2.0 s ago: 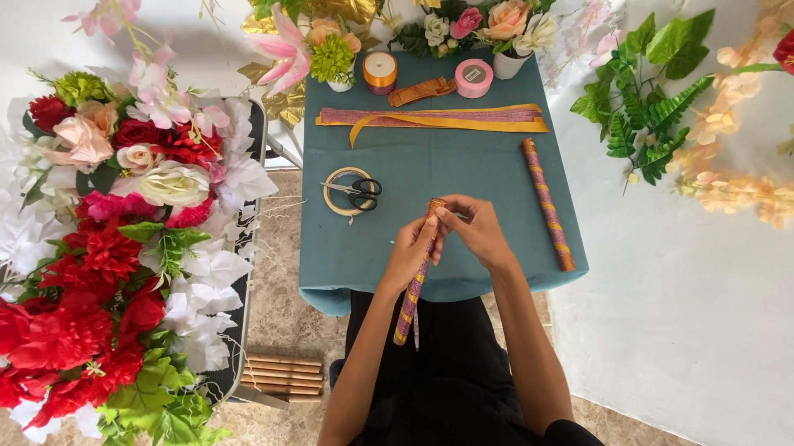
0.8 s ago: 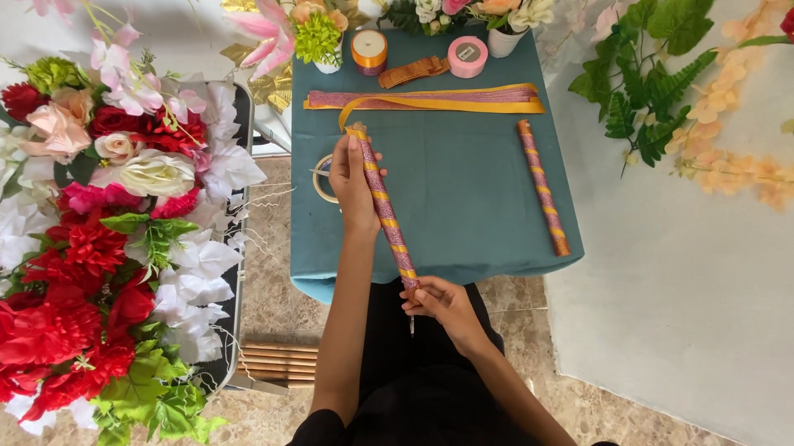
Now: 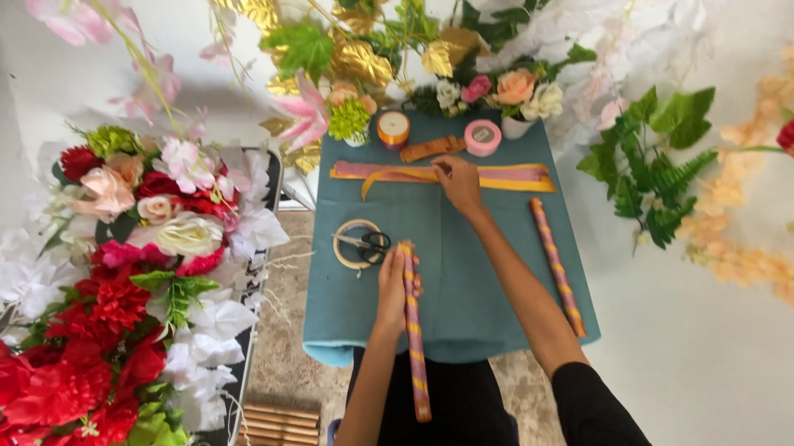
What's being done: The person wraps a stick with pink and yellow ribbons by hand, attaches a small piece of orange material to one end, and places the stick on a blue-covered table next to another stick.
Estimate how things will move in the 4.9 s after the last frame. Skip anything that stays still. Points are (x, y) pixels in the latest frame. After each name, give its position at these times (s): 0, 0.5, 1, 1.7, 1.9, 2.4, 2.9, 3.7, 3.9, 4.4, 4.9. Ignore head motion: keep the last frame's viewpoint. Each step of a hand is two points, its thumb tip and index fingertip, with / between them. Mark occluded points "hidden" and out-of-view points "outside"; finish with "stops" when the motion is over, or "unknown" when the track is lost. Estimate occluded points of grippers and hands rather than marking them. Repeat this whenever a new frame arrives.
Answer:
pink and yellow ribbon-wrapped stick: (413, 328) (409, 332) (410, 332) (408, 355) (409, 358) (401, 359) (405, 341) (421, 348) (418, 349) (418, 354) (422, 358)
small orange ribbon piece: hidden hidden (464, 144) (443, 304) (442, 294) (438, 299) (441, 293) (449, 290) (449, 293) (455, 294) (458, 300)
left hand: (400, 251)/(413, 249) (394, 254)/(408, 250) (407, 259)/(422, 257) (420, 281)/(438, 293) (423, 284)/(438, 300) (424, 278)/(439, 293) (429, 287)/(436, 284) (433, 282)/(449, 300) (434, 283)/(450, 305) (450, 298)/(452, 315) (447, 302)/(459, 311)
right hand: (433, 167)/(431, 162) (423, 151)/(421, 149) (469, 142)/(465, 150) (445, 295)/(443, 291) (440, 297)/(439, 273) (433, 306)/(430, 308) (429, 302)/(428, 299) (445, 293)/(446, 277) (443, 297)/(443, 276) (447, 301)/(445, 283) (449, 308)/(446, 286)

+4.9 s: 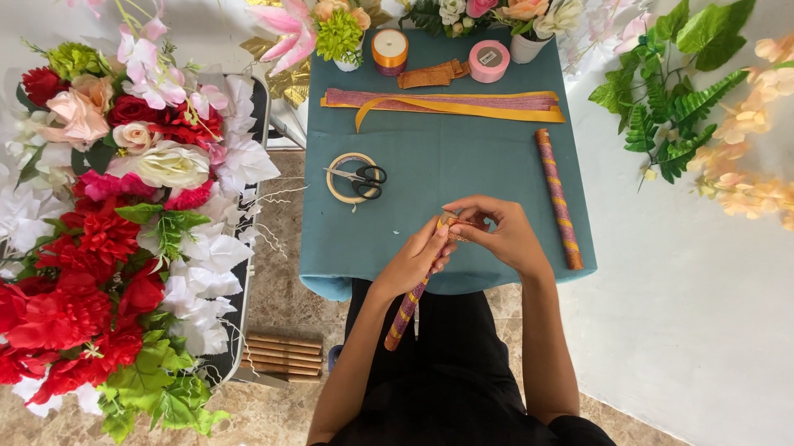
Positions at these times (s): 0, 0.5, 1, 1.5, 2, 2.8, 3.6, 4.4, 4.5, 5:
pink and yellow ribbon-wrapped stick: (418, 282) (412, 286) (404, 291) (406, 285) (413, 267) (417, 269) (409, 290) (427, 224) stops
small orange ribbon piece: (457, 224) (454, 225) (450, 223) (436, 216) (431, 201) (435, 203) (434, 214) hidden hidden hidden
left hand: (445, 227)/(456, 237) (447, 230)/(460, 234) (442, 232)/(440, 256) (426, 220)/(434, 237) (419, 206)/(429, 219) (422, 206)/(432, 221) (433, 221)/(434, 236) stops
right hand: (446, 232)/(444, 210) (447, 233)/(443, 216) (441, 233)/(439, 215) (427, 218)/(431, 192) (273, 260)/(278, 262) (279, 252)/(287, 257) (433, 216)/(434, 219) stops

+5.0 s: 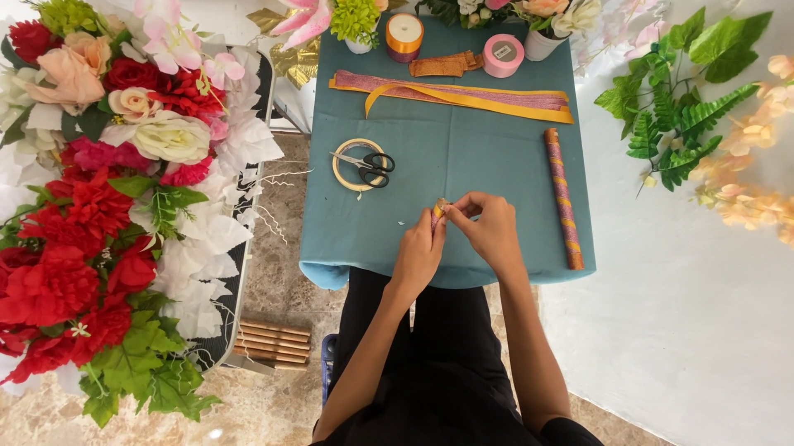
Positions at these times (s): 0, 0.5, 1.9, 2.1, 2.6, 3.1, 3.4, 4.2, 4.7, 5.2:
pink and yellow ribbon-wrapped stick: (435, 219) (436, 223) (434, 268) (441, 264) (430, 252) (431, 250) (431, 252) (433, 258) stops
left hand: (443, 220)/(440, 227) (444, 223)/(441, 228) (453, 198)/(457, 213) (460, 194)/(464, 212) (451, 201)/(448, 212) (449, 199)/(450, 212) (447, 201)/(458, 213) (446, 206)/(452, 181) (445, 191)/(450, 226) (444, 195)/(449, 235)
right hand: (445, 209)/(448, 214) (442, 214)/(452, 220) (445, 190)/(440, 193) (454, 190)/(447, 192) (458, 180)/(457, 176) (466, 183)/(467, 171) (466, 180)/(464, 169) (464, 187)/(460, 180) (452, 195)/(456, 184) (451, 205)/(453, 194)

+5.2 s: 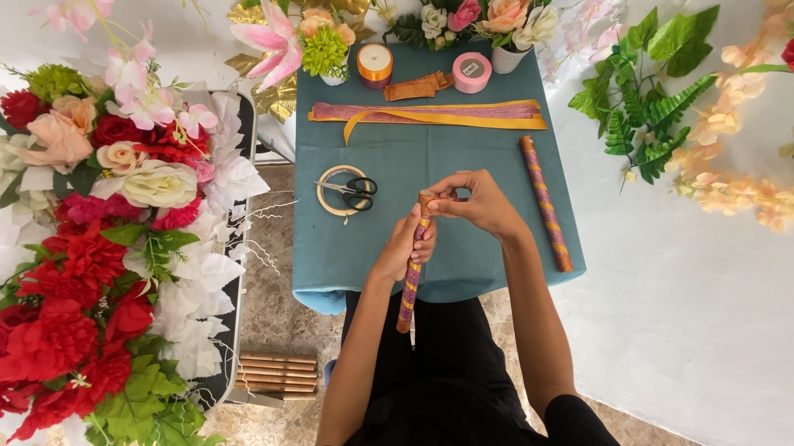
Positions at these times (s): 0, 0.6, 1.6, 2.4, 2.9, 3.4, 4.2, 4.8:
small orange ribbon piece: (437, 201) (438, 202) (436, 202) (434, 198) (432, 200) (430, 205) (420, 203) (417, 207)
left hand: (418, 201)/(428, 238) (416, 201)/(426, 238) (414, 205)/(435, 215) (418, 203)/(430, 221) (416, 204)/(428, 225) (409, 209)/(434, 227) (405, 207)/(421, 223) (401, 210)/(421, 233)

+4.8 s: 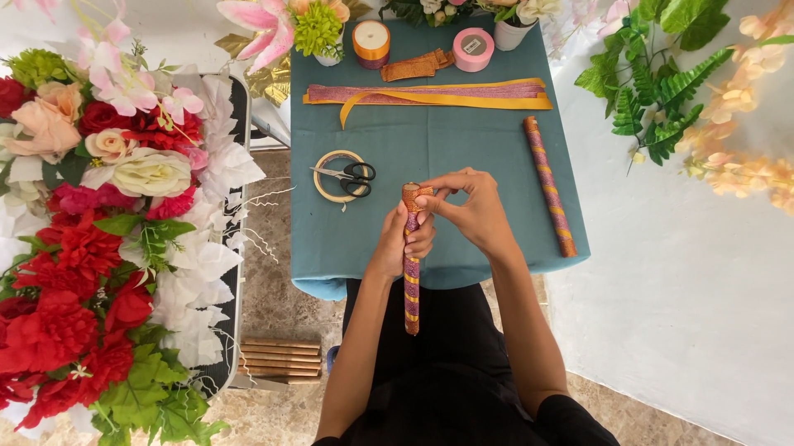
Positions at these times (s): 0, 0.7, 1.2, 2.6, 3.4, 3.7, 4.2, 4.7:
pink and yellow ribbon-wrapped stick: (412, 260) (414, 255) (411, 256) (403, 274) (406, 272) (407, 274) (409, 263) (405, 264)
small orange ribbon piece: (418, 195) (419, 190) (413, 187) (410, 193) (408, 193) (405, 192) stops
left hand: (403, 198)/(423, 221) (420, 202)/(432, 193) (407, 196)/(426, 213) (410, 200)/(423, 216) (412, 201)/(421, 217) (409, 203)/(416, 215) (407, 197)/(415, 209) (405, 197)/(413, 210)
right hand: (414, 202)/(415, 187) (414, 195)/(420, 183) (416, 190)/(419, 183) (408, 192)/(407, 193) (419, 183)/(415, 187) (322, 216)/(319, 212) (249, 272)/(255, 267) (251, 268)/(256, 271)

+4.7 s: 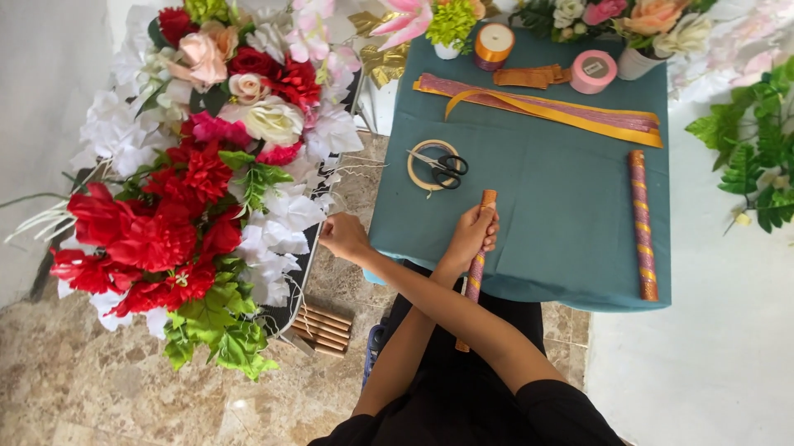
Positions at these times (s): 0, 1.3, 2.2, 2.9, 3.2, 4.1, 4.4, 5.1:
pink and yellow ribbon-wrapped stick: (475, 270) (471, 286) (472, 286) (474, 285) (475, 285) (484, 285) (490, 286) (503, 273)
small orange ribbon piece: (489, 198) (497, 212) (501, 211) (504, 212) (502, 212) (512, 209) (513, 206) (529, 202)
left hand: (493, 204)/(497, 219) (499, 219)/(503, 235) (503, 218)/(505, 234) (506, 218)/(508, 234) (506, 221)/(508, 235) (508, 216)/(514, 233) (509, 211)/(519, 231) (501, 251)/(514, 253)
right hand: (320, 236)/(322, 239) (510, 214)/(507, 217) (508, 214)/(509, 215) (507, 213)/(512, 217) (506, 215)/(508, 214) (511, 208)/(502, 196) (511, 205)/(499, 197) (531, 202)/(518, 193)

